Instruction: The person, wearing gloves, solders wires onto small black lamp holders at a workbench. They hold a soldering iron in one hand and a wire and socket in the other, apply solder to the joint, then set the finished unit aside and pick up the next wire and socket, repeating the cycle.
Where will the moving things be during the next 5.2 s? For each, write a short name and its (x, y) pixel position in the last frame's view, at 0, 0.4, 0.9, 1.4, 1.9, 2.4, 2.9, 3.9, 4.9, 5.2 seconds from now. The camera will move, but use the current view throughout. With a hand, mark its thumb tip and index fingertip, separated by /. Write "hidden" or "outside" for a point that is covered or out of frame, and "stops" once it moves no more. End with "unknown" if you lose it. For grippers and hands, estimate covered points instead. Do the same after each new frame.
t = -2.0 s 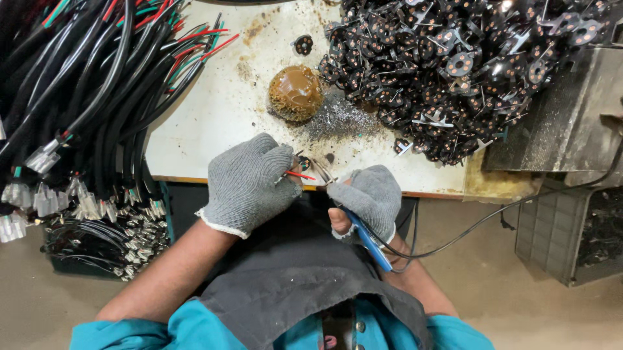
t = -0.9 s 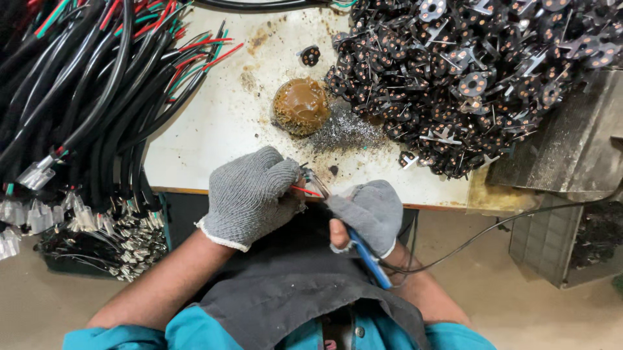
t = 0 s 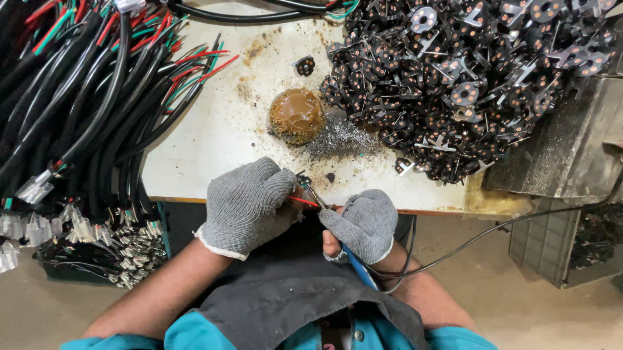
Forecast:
blue-handled soldering iron: (343, 243) (345, 244) (349, 242) (352, 199) (350, 194) (359, 201) (360, 202) (357, 208) (364, 201) (365, 206)
small black lamp holder: (303, 181) (303, 181) (303, 179) (303, 177) (303, 177) (303, 178) (309, 183) (276, 153) (242, 86) (256, 111)
black cable with red and green wires: (292, 198) (293, 199) (292, 197) (291, 188) (291, 187) (293, 187) (298, 195) (283, 197) (240, 130) (251, 162)
left hand: (297, 203)/(288, 194) (297, 202)/(286, 193) (294, 202)/(286, 193) (294, 191)/(286, 185) (299, 190)/(290, 183) (297, 191)/(287, 183) (296, 199)/(291, 193) (300, 205)/(289, 203) (270, 134)/(256, 136) (268, 173)/(263, 174)
right hand: (326, 228)/(320, 217) (327, 229)/(326, 222) (326, 226)/(327, 216) (324, 186)/(336, 162) (316, 190)/(320, 174) (306, 201)/(320, 188) (306, 195)/(316, 192) (310, 200)/(318, 199) (323, 181)/(344, 178) (319, 191)/(330, 175)

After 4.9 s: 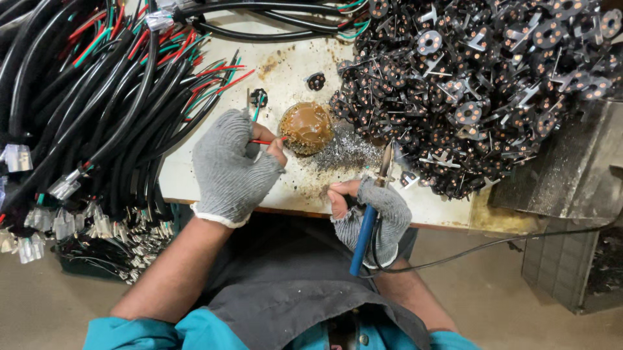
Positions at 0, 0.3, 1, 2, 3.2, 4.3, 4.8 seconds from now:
blue-handled soldering iron: (370, 212) (371, 217) (340, 208) (344, 214) (348, 251) (343, 255) (422, 228)
small black lamp holder: (258, 98) (270, 122) (317, 189) (307, 192) stops
black cable with red and green wires: (254, 139) (262, 169) (300, 193) (300, 198) stops
left hand: (282, 144)/(268, 145) (278, 181)/(273, 182) (299, 217)/(293, 209) (299, 202)/(292, 197) (304, 197)/(294, 195) stops
right hand: (331, 191)/(351, 189) (326, 201)/(338, 186) (316, 201)/(313, 181) (310, 211)/(323, 190) (333, 238)/(327, 224) (332, 243)/(330, 232) (386, 210)/(400, 202)

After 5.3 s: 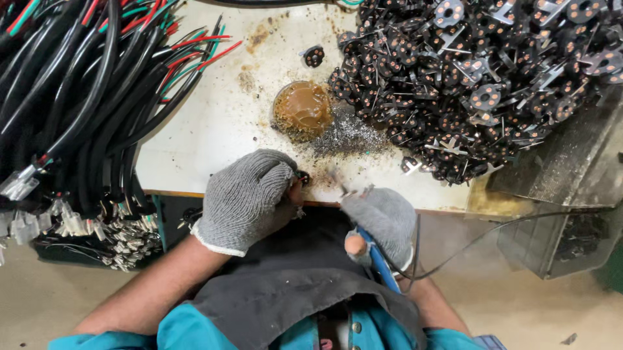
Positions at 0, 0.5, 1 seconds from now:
blue-handled soldering iron: (368, 239) (352, 241) (419, 196)
right hand: (340, 237)/(346, 206) (332, 228)/(328, 215) (390, 181)/(398, 167)

